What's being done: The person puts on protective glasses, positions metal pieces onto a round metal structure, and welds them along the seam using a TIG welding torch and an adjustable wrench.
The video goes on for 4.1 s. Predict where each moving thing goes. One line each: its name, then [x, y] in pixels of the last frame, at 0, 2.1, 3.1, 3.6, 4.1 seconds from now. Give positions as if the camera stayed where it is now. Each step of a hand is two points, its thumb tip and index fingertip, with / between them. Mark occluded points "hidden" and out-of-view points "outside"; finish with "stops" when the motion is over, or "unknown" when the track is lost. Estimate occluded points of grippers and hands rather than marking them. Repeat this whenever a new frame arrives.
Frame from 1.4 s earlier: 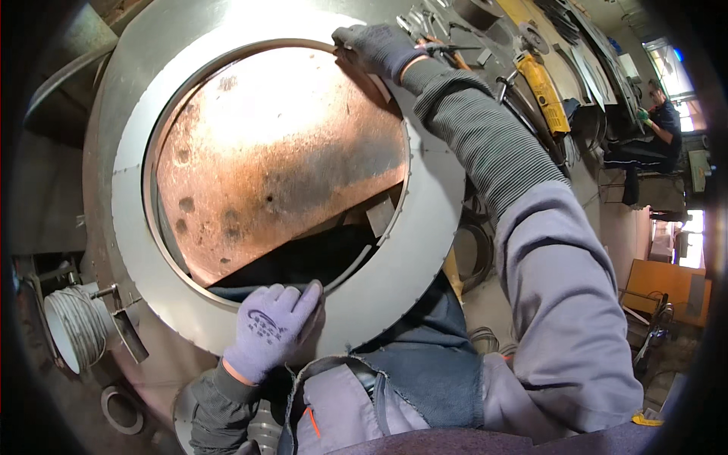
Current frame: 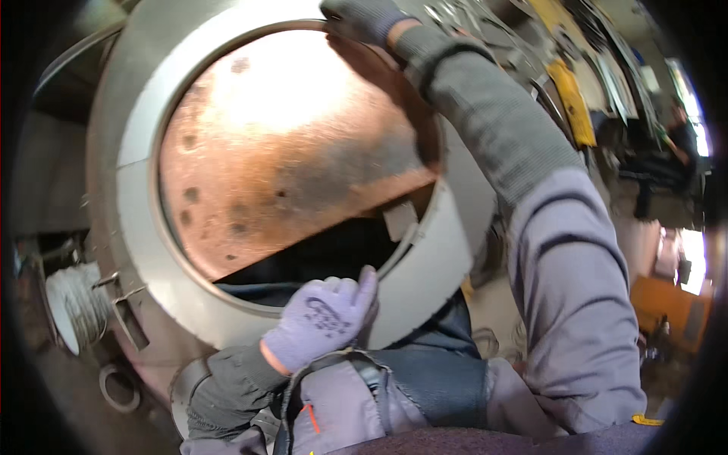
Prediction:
large flat steel ring: [421, 267] [422, 264] [416, 290] [433, 282] [443, 272]
thin curved metal strip: [370, 279] [347, 280] [388, 259] [397, 264] [403, 270]
TIG welding torch with pink nozzle: hidden [502, 90] [529, 237] [526, 248] [542, 234]
left hand: [363, 312]/[368, 276] [357, 292]/[359, 274] [389, 267]/[384, 259] [389, 276]/[387, 270] [390, 285]/[389, 280]
right hand: [330, 23]/[331, 18] [498, 109]/[516, 89] [560, 260]/[508, 247] [560, 289]/[509, 261] [555, 275]/[521, 254]

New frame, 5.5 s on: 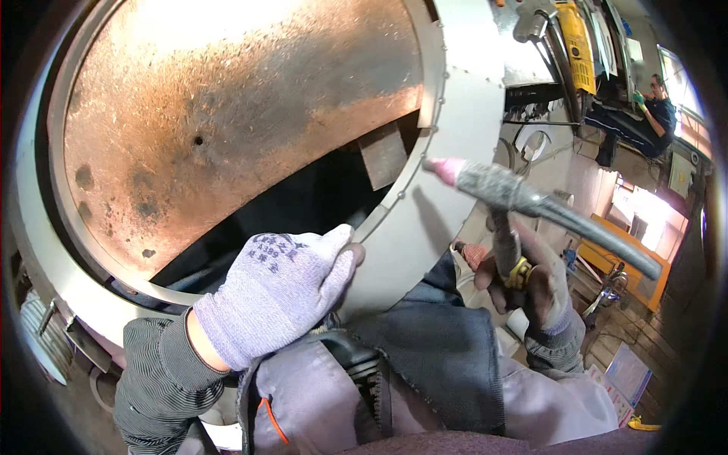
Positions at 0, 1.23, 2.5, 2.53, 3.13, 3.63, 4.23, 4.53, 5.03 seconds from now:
large flat steel ring: [415, 233] [386, 248] [369, 266] [368, 267] [358, 271] [349, 280] [336, 287] [345, 280] [320, 293]
thin curved metal strip: [362, 233] [358, 222] [346, 227] [344, 227] [318, 245] [308, 252] [311, 246] [293, 255] [245, 272]
TIG welding torch with pink nozzle: [500, 216] [476, 227] [450, 243] [449, 243] [453, 261] [440, 265] [423, 281] [476, 231] [485, 188]
left hand: [346, 260]/[340, 240] [351, 247]/[338, 252] [339, 255]/[335, 242] [335, 261]/[334, 241] [305, 275]/[300, 263] [274, 281]/[284, 275] [301, 274]/[292, 269] [268, 292]/[266, 252] [279, 365]/[229, 302]
right hand: [562, 267]/[490, 218] [521, 274]/[478, 246] [494, 286]/[464, 250] [493, 286]/[464, 249] [517, 309]/[467, 251] [497, 311]/[456, 256] [488, 334]/[442, 273] [480, 301]/[462, 267] [471, 243]/[454, 220]

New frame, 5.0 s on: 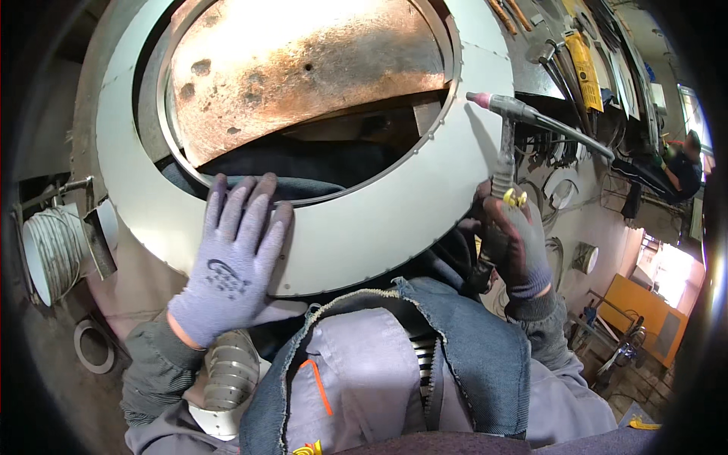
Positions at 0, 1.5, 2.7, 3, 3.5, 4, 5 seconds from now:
large flat steel ring: [358, 239] [363, 241] [349, 243] [323, 254] [317, 256] [311, 244] [311, 244]
thin curved metal strip: [296, 204] [306, 213] [288, 210] [262, 218] [258, 230] [273, 228] [273, 228]
TIG welding torch with pink nozzle: [506, 154] [458, 212] [500, 167] [431, 220] [376, 97] [393, 144] [379, 153]
left hand: [299, 301]/[281, 203] [295, 272]/[292, 214] [268, 302]/[265, 213] [188, 280]/[209, 211] [201, 302]/[202, 224] [222, 440]/[250, 435] [250, 329]/[292, 327]
right hand: [497, 197]/[482, 185] [498, 247]/[474, 219] [489, 222]/[474, 201] [466, 268]/[454, 245] [420, 42]/[421, 90] [439, 73]/[425, 128] [405, 75]/[420, 143]

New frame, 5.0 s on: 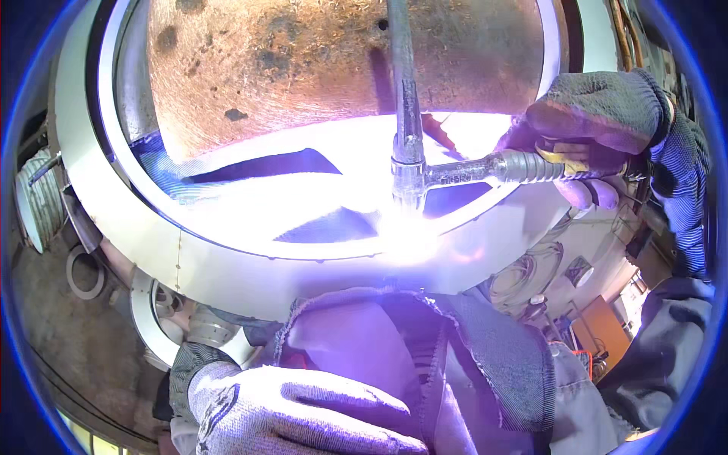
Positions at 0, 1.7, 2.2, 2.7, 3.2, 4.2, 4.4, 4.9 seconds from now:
large flat steel ring: [336, 276] [336, 276] [336, 276] [336, 276] [336, 276] [416, 228] [437, 223] [430, 221]
thin curved metal strip: [284, 250] [284, 250] [284, 250] [284, 250] [284, 250] [173, 183] [242, 191] [367, 197]
TIG welding torch with pink nozzle: [455, 173] [474, 186] [469, 183] [475, 185] [505, 139] [642, 181] [661, 158] [529, 215]
left hand: [286, 445]/[324, 429] outside outside outside outside [335, 257]/[305, 152] [384, 260]/[373, 148] [356, 271]/[382, 175]
right hand: [535, 96]/[503, 171] [575, 147]/[541, 150] [564, 128]/[524, 158] [573, 133]/[536, 175] [599, 113]/[551, 151] [609, 213]/[607, 184] [652, 196]/[624, 162] [549, 272]/[535, 216]

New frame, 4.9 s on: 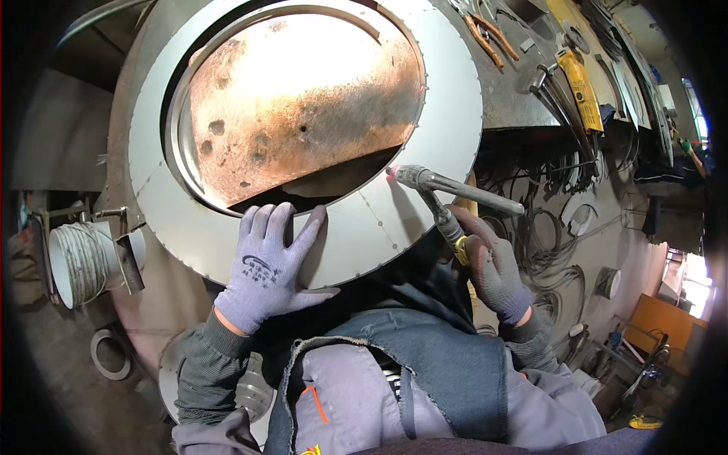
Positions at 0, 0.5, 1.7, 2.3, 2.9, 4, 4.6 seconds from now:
large flat steel ring: [358, 233] [360, 229] [357, 235] [321, 232] [378, 239] [384, 235] [376, 244]
thin curved metal strip: [301, 214] [308, 210] [300, 211] [241, 195] [310, 220] [320, 232] [315, 232]
TIG welding torch with pink nozzle: [438, 207] [440, 206] [462, 217] [452, 175] [517, 160] [455, 193] [442, 220]
left hand: [329, 293]/[316, 209] [328, 291]/[310, 208] [331, 288]/[315, 202] [238, 246]/[225, 180] [354, 300]/[312, 214] [350, 302]/[327, 227] [353, 296]/[333, 224]
right hand: [473, 238]/[453, 209] [466, 239]/[449, 215] [469, 269]/[454, 248] [448, 226]/[430, 216] [511, 204]/[493, 185] [494, 220]/[465, 191] [480, 247]/[454, 221]

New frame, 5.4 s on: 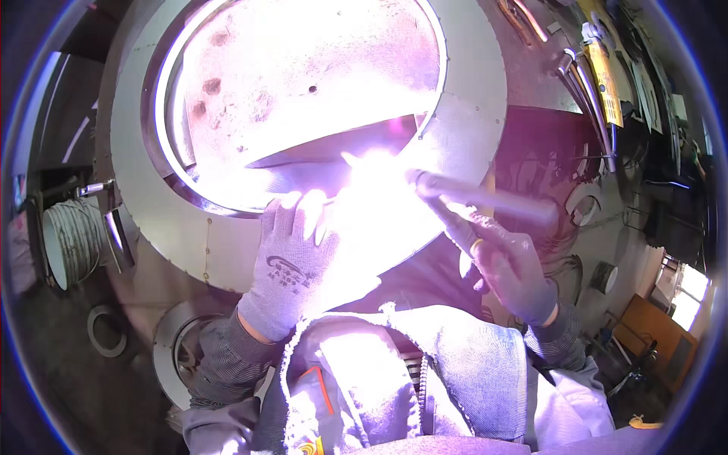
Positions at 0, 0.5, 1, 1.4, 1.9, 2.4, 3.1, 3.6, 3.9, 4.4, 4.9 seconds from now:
large flat steel ring: [370, 233] [340, 243] [331, 250] [324, 252] [312, 238] [337, 238] [398, 230] [391, 227] [389, 231] [386, 233] [383, 240]
thin curved metal strip: [301, 205] [300, 207] [291, 209] [280, 211] [224, 194] [289, 200] [326, 213] stops
TIG welding torch with pink nozzle: [449, 214] [428, 223] [419, 229] [395, 245] [384, 260] [535, 106] [492, 182] [482, 183] [477, 194] [467, 216] [451, 238]
left hand: [363, 273]/[339, 198] [273, 261]/[281, 210] [275, 254]/[284, 215] [275, 254]/[282, 217] [188, 187]/[183, 144] [298, 258]/[272, 187] [358, 293]/[342, 207] [354, 290]/[332, 211] [350, 288]/[336, 208] [358, 290]/[343, 207] [364, 295]/[342, 209]
right hand: [485, 247]/[461, 217] [474, 264]/[448, 217] [457, 274]/[442, 230] [426, 288]/[416, 238] [405, 310]/[398, 281] [529, 144]/[510, 136] [514, 231]/[495, 201] [506, 223]/[491, 188] [506, 233]/[490, 197] [494, 249]/[479, 212] [471, 272]/[461, 224]

